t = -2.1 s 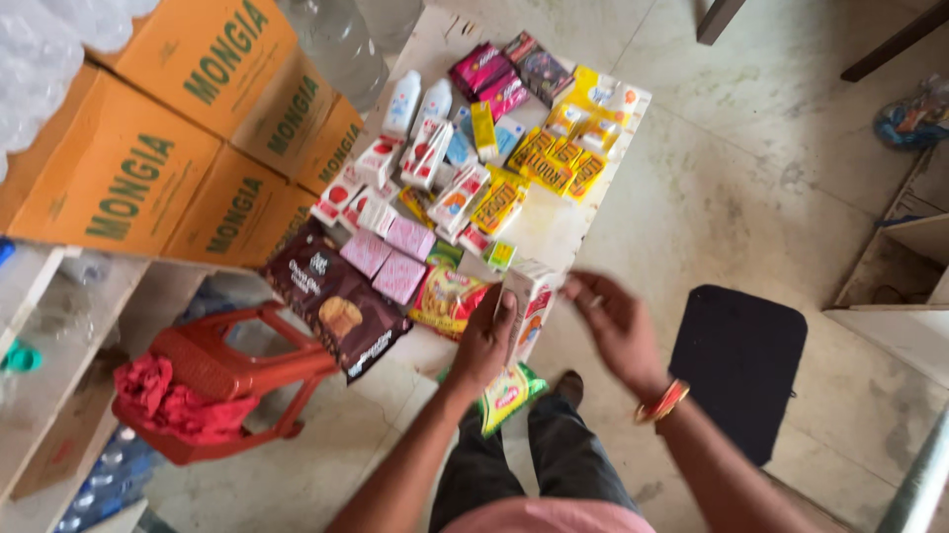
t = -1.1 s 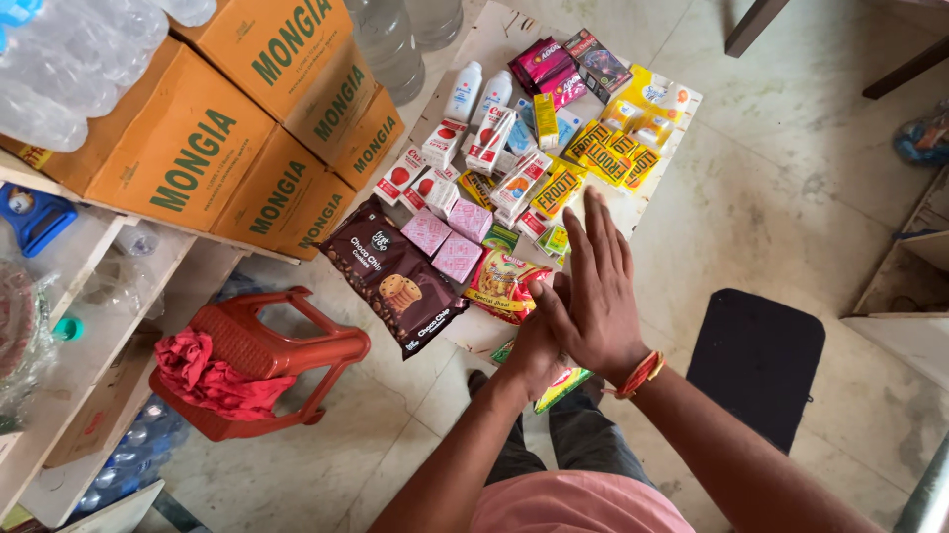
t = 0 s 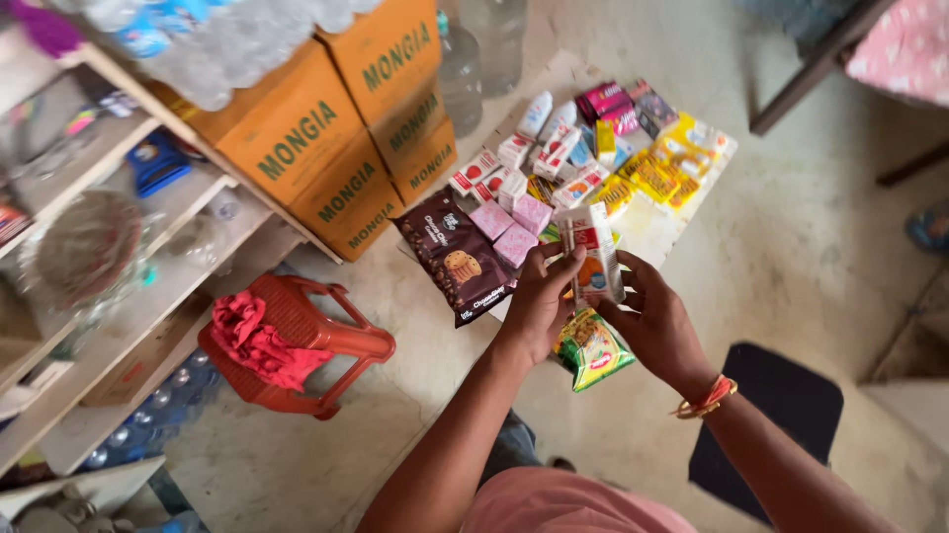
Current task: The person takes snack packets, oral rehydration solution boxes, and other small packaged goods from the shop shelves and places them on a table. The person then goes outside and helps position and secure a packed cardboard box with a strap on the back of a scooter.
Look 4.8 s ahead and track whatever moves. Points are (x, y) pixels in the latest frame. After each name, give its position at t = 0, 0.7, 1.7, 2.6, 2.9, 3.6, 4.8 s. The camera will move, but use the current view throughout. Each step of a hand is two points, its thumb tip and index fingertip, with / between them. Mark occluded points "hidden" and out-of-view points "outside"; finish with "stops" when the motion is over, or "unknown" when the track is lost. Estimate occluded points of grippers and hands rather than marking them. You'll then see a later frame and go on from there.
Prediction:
white and red ORS carton with orange picture: (592, 253) (273, 327) outside outside hidden outside outside
left hand: (577, 250)/(574, 241) (221, 320)/(295, 281) outside outside unknown
right hand: (593, 303)/(613, 255) (338, 395)/(309, 364) outside outside unknown

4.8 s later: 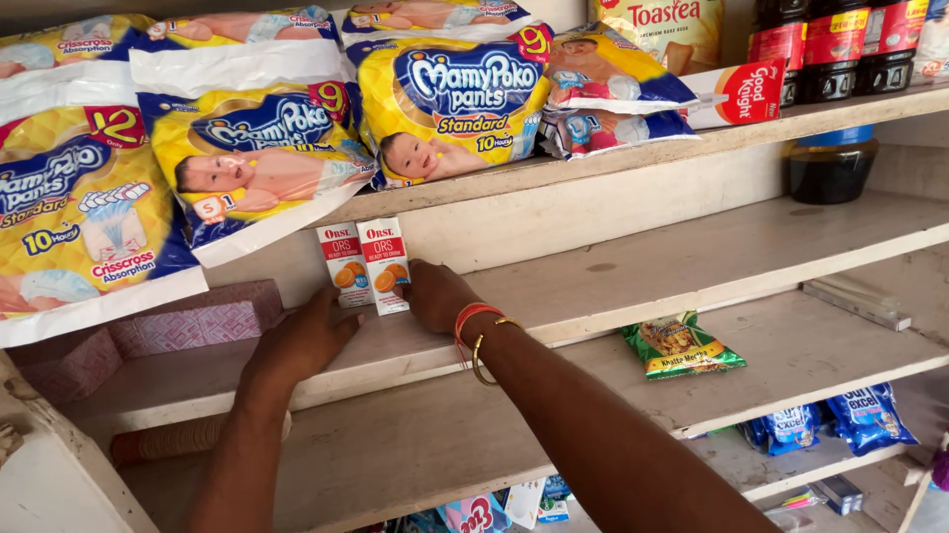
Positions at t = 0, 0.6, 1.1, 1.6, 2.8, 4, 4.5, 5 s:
white and red ORS carton with orange picture: (385, 265) (348, 275) (340, 271) (339, 273) (313, 276) (311, 278) (311, 278) hidden
left hand: (363, 317)/(339, 288) (364, 307)/(347, 292) (354, 302)/(317, 298) (345, 306)/(324, 300) (331, 316)/(321, 310) (366, 344)/(342, 351) (374, 419)/(329, 356) outside
right hand: (399, 289)/(413, 283) (370, 307)/(381, 308) (390, 309)/(415, 252) (393, 306)/(377, 258) (392, 311)/(342, 289) (436, 410)/(447, 320) (462, 439)/(457, 333) outside

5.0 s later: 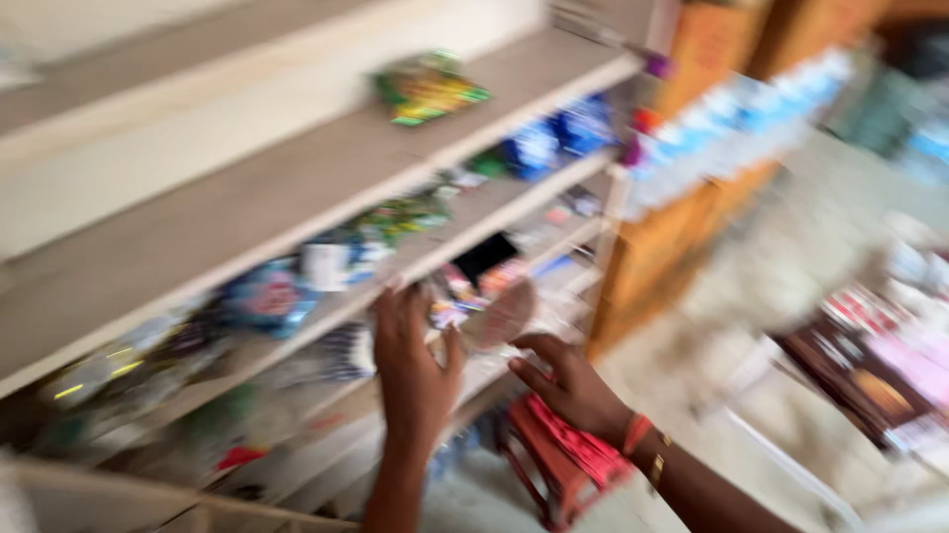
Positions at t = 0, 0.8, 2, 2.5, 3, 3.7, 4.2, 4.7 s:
left hand: (450, 324)/(422, 293) outside outside outside/(931, 340) outside outside outside outside
right hand: (515, 365)/(510, 340) outside outside outside outside outside outside outside

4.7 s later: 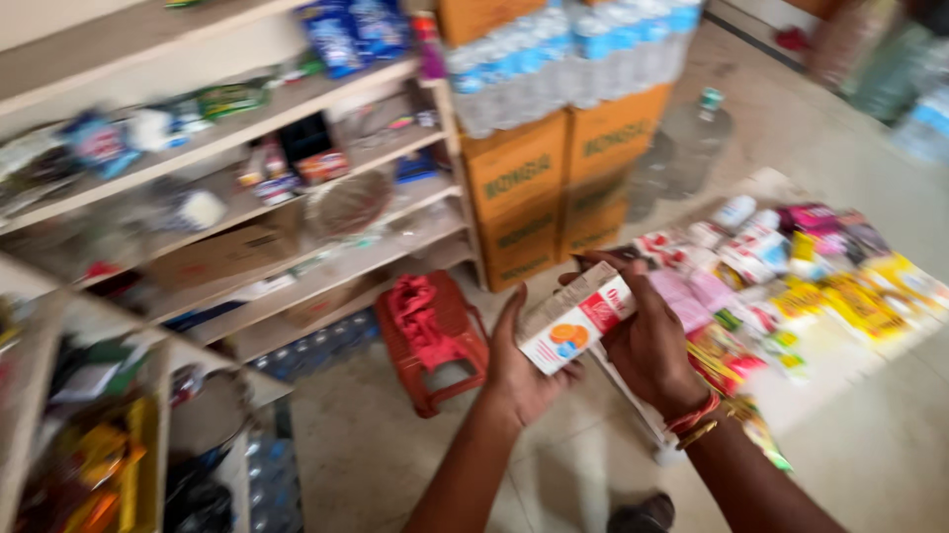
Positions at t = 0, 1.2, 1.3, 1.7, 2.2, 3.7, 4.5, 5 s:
white and red ORS carton with orange picture: (575, 318) (282, 164) (249, 157) (15, 44) outside outside outside hidden
left hand: (515, 287)/(568, 302) (245, 150)/(274, 142) (212, 129)/(240, 122) outside/(14, 53) outside outside outside (329, 240)/(328, 223)
right hand: (639, 268)/(590, 260) (293, 178)/(294, 149) (258, 161)/(260, 133) (84, 77)/(59, 24) outside outside outside (344, 271)/(349, 254)

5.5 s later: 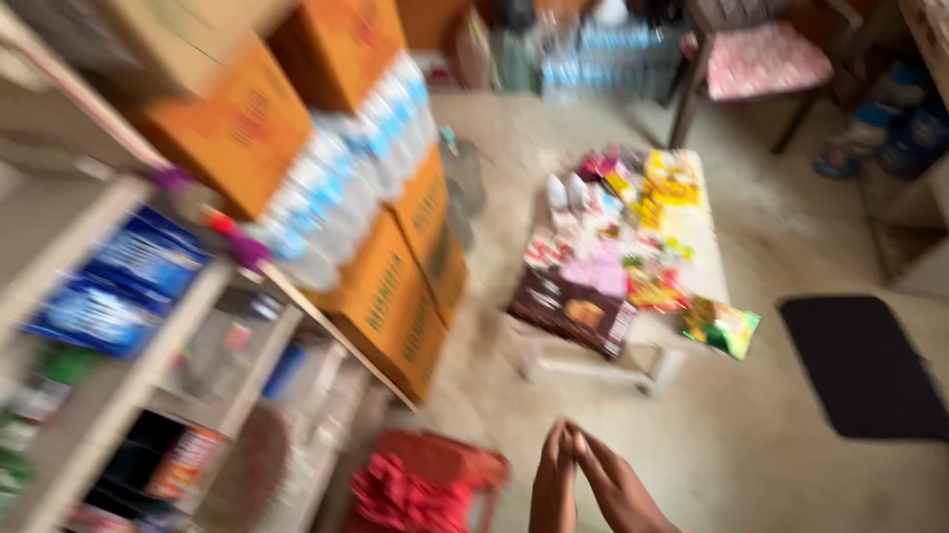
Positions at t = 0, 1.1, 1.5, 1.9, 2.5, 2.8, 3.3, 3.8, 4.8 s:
yellow Frooti carton: (649, 215) (649, 215) (649, 215) (649, 215) (649, 215) (649, 215) (651, 221) (686, 231) (710, 234)
left hand: (571, 440)/(562, 419) (635, 268)/(659, 263) (643, 291)/(651, 292) (651, 300)/(658, 303) (656, 296)/(642, 296) (661, 256)/(633, 243) (661, 238)/(649, 246) (656, 253)/(693, 260) (720, 263)/(700, 265)
right hand: (576, 438)/(565, 418) (679, 343)/(694, 318) (698, 353)/(698, 343) (726, 309)/(718, 303) (720, 299)/(712, 296) (729, 303)/(722, 303) (722, 296)/(715, 296) (712, 241)/(713, 223) (716, 246)/(707, 245)

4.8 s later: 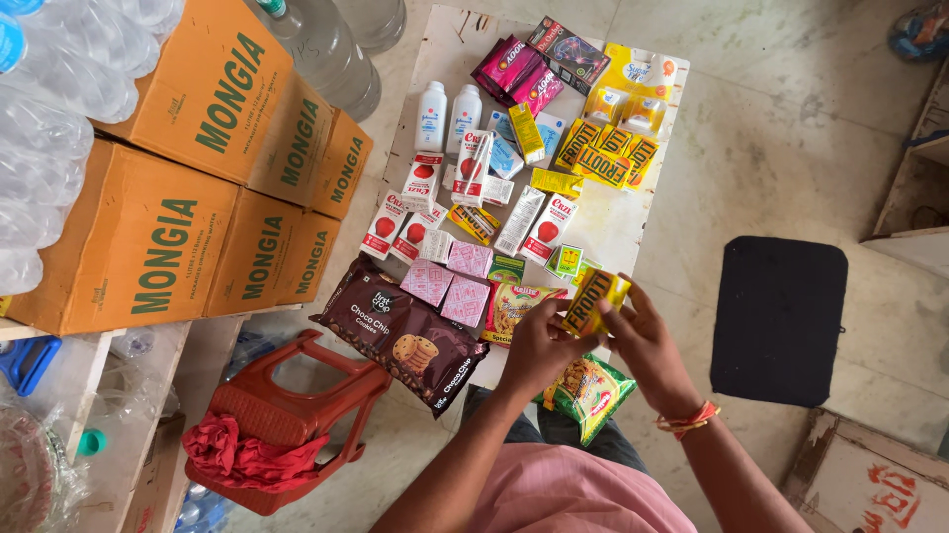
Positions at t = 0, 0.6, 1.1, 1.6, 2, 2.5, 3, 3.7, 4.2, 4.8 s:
yellow Frooti carton: (596, 303) (605, 314) (584, 309) (576, 310) (576, 308) (572, 317) (595, 301) (619, 233) (608, 225) (608, 225)
left hand: (600, 336)/(582, 313) (596, 355)/(578, 321) (583, 325)/(570, 291) (579, 329)/(561, 294) (577, 328)/(559, 293) (567, 319)/(558, 311) (561, 322)/(565, 313) (515, 340)/(518, 334) (519, 338)/(518, 330) (527, 363)/(516, 343)
right hand: (608, 305)/(609, 277) (587, 320)/(600, 292) (586, 316)/(581, 288) (598, 296)/(572, 287) (602, 296)/(573, 286) (565, 345)/(573, 297) (581, 322)/(608, 287) (595, 238)/(625, 224) (602, 304)/(624, 284) (531, 325)/(549, 321)

